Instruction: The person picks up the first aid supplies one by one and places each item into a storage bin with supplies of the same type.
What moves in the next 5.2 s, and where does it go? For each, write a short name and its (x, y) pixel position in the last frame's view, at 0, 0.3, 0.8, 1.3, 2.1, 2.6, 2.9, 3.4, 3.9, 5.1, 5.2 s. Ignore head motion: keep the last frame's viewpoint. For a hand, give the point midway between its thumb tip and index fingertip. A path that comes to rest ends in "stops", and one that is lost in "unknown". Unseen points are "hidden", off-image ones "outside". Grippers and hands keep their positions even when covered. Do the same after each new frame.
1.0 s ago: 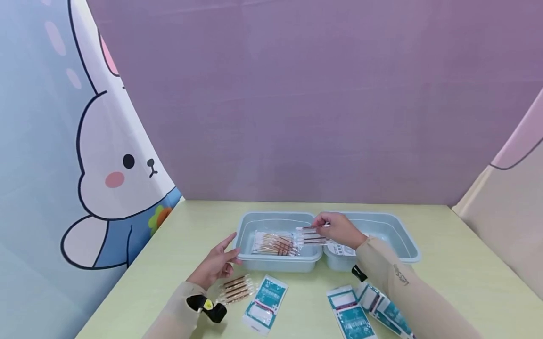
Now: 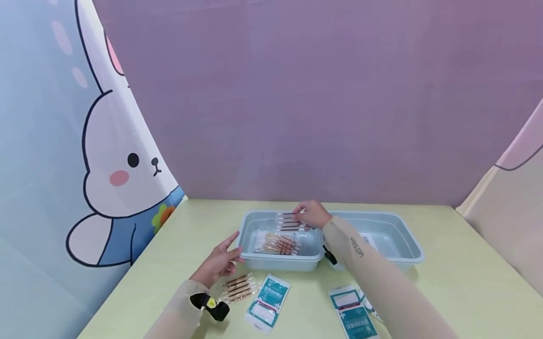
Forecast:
clear pack of cotton swabs: (292, 222) (288, 225) (283, 229) (280, 245) stops
clear pack of cotton swabs: (239, 287) (239, 287) (239, 287) (239, 287) (239, 287) (239, 287) (239, 287) (236, 292) (238, 298) (244, 301) (243, 303)
right hand: (291, 217) (287, 221) (280, 224) (288, 224) (259, 251) (249, 276) (242, 290) (237, 297) (241, 297) (254, 304) (254, 304)

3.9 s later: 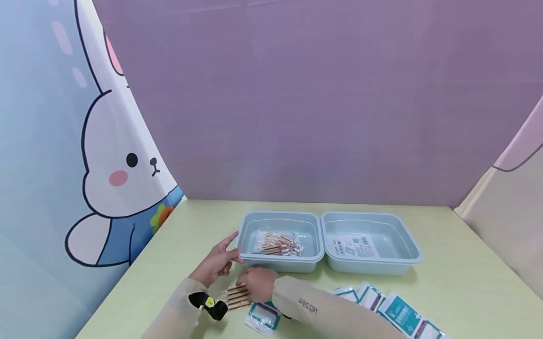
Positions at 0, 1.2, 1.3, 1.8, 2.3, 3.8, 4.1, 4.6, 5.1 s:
clear pack of cotton swabs: (238, 297) (244, 299) (243, 301) (246, 297) (252, 301) (269, 239) (270, 230) stops
right hand: (241, 296) (253, 302) (253, 302) (252, 293) (254, 288) (276, 227) (277, 217) (273, 213) (270, 216)

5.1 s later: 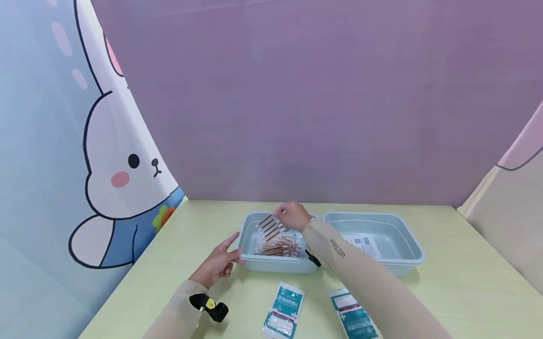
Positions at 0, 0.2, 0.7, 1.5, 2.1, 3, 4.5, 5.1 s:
clear pack of cotton swabs: (270, 227) (271, 227) (278, 243) stops
teal and white bandage packet: (284, 311) (284, 311) (284, 311) (284, 311) (284, 311) (284, 311) (290, 322) (314, 309)
left hand: (238, 241) (238, 241) (238, 241) (238, 241) (245, 248) (294, 284) (286, 305) (300, 289)
right hand: (272, 216) (272, 217) (280, 222) (372, 216) (420, 239) (419, 249) stops

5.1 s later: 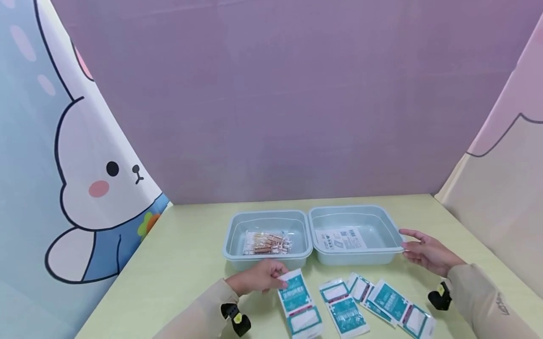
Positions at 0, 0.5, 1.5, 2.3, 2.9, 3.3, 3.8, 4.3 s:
teal and white bandage packet: (299, 305) (312, 255) (316, 225) (334, 218) (337, 219) (329, 230) (331, 237) (333, 236)
left hand: (286, 286) (294, 248) (298, 228) (316, 220) (323, 218) (321, 222) (328, 230) (325, 247)

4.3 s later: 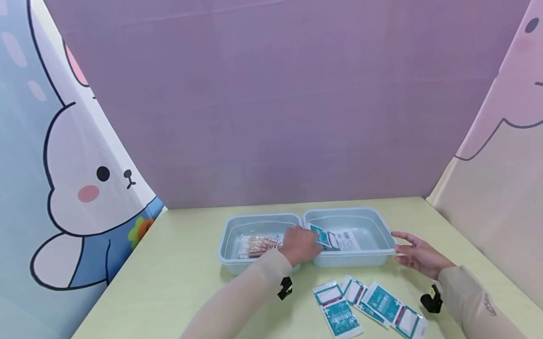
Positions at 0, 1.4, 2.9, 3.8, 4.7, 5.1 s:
teal and white bandage packet: (338, 310) (340, 312) (327, 305) (335, 298) (337, 251) (334, 242)
left hand: (316, 248) (337, 304) (319, 296) (326, 288) (327, 248) (324, 241)

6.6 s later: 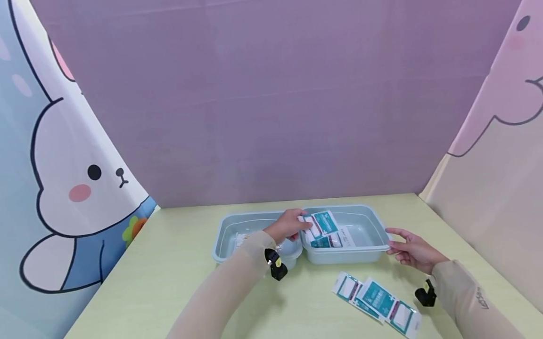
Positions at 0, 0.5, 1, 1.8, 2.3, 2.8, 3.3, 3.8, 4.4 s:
teal and white bandage packet: (319, 225) (323, 228) (326, 236) stops
left hand: (311, 222) (319, 224) (324, 228) (376, 277) (385, 292) (379, 290) (376, 301) (371, 298) (366, 297)

